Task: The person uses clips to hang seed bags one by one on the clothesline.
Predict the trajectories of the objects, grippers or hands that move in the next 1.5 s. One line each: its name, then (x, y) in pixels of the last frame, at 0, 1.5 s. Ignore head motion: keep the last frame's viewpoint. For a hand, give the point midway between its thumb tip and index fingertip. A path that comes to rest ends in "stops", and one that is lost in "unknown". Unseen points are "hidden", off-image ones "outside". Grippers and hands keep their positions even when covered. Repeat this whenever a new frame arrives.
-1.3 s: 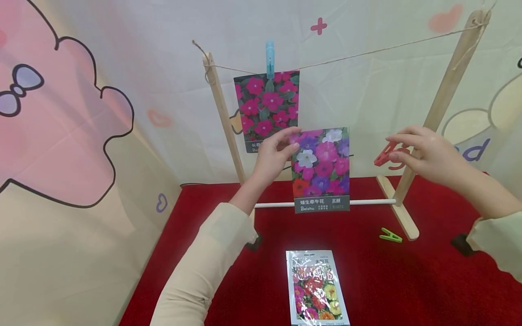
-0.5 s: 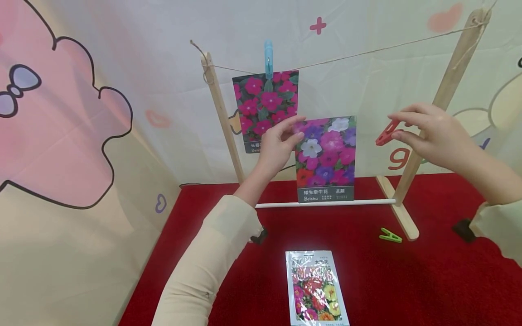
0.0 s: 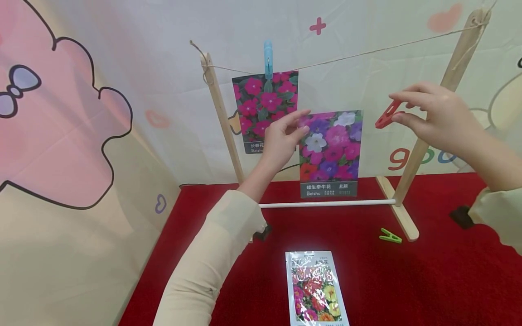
purple and pink petunia seed bag: (330, 154) (333, 136)
red clothespin: (388, 114) (380, 70)
left hand: (309, 121) (310, 104)
right hand: (386, 115) (380, 70)

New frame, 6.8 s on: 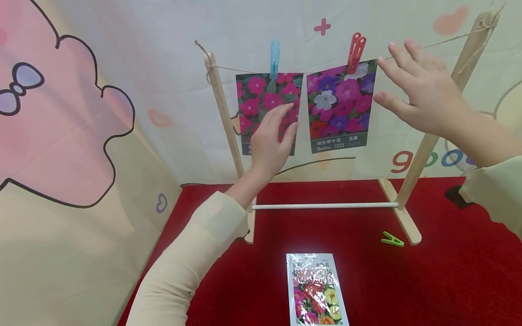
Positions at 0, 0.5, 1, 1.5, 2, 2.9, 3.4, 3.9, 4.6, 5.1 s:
left hand: (295, 118) (295, 133) (293, 149) (294, 166) (294, 179) (292, 206) (290, 214) (291, 224) (290, 234) (290, 236)

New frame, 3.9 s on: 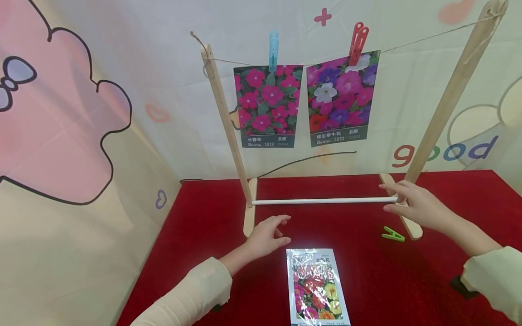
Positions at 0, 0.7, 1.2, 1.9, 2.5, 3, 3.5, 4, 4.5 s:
green clothespin: (393, 235) (393, 235) (393, 235) (393, 235) (392, 235) (389, 235) (387, 239) (386, 239) (382, 238)
left hand: (291, 223) (291, 233) (291, 235) (293, 238) (292, 241) (292, 241) (292, 240) (292, 243) (292, 244)
right hand: (376, 196) (379, 208) (378, 213) (375, 218) (377, 220) (379, 223) (383, 232) (378, 228) (378, 230)

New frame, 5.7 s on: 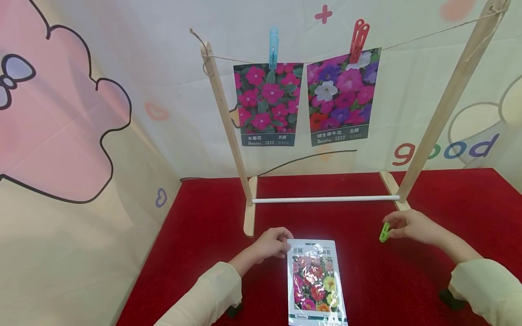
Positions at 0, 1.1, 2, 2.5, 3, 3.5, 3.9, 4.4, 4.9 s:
white flower seed bag: (315, 282) (313, 266) (324, 246) (328, 235) (331, 227) (337, 218) (345, 212) (350, 202) (358, 190)
green clothespin: (385, 232) (390, 223) (393, 210) (398, 199) (398, 190) (405, 175) (410, 164) (417, 154) (423, 140)
left hand: (293, 238) (294, 220) (304, 202) (306, 194) (308, 187) (315, 179) (321, 173) (325, 164) (333, 154)
right hand: (378, 224) (381, 214) (384, 203) (390, 193) (392, 183) (398, 167) (405, 157) (410, 148) (418, 135)

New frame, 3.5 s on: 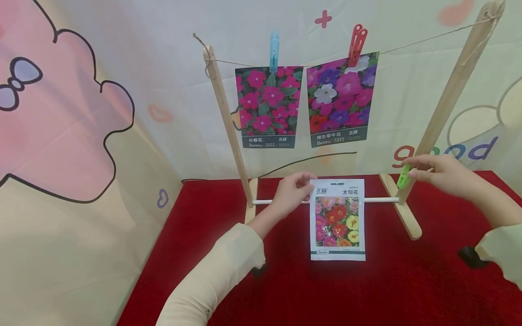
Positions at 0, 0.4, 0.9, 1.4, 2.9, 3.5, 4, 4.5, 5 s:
white flower seed bag: (337, 219) (345, 213) (349, 203) (357, 191) (376, 159) (390, 146) (397, 137) (406, 127) (408, 116)
green clothespin: (404, 177) (409, 166) (415, 156) (421, 142) (438, 104) (438, 84) (436, 75) (441, 62) (442, 50)
left hand: (315, 180) (321, 175) (325, 166) (332, 156) (351, 124) (363, 112) (369, 103) (376, 92) (379, 82)
right hand: (397, 169) (403, 159) (408, 150) (416, 137) (434, 99) (437, 81) (437, 71) (440, 59) (442, 49)

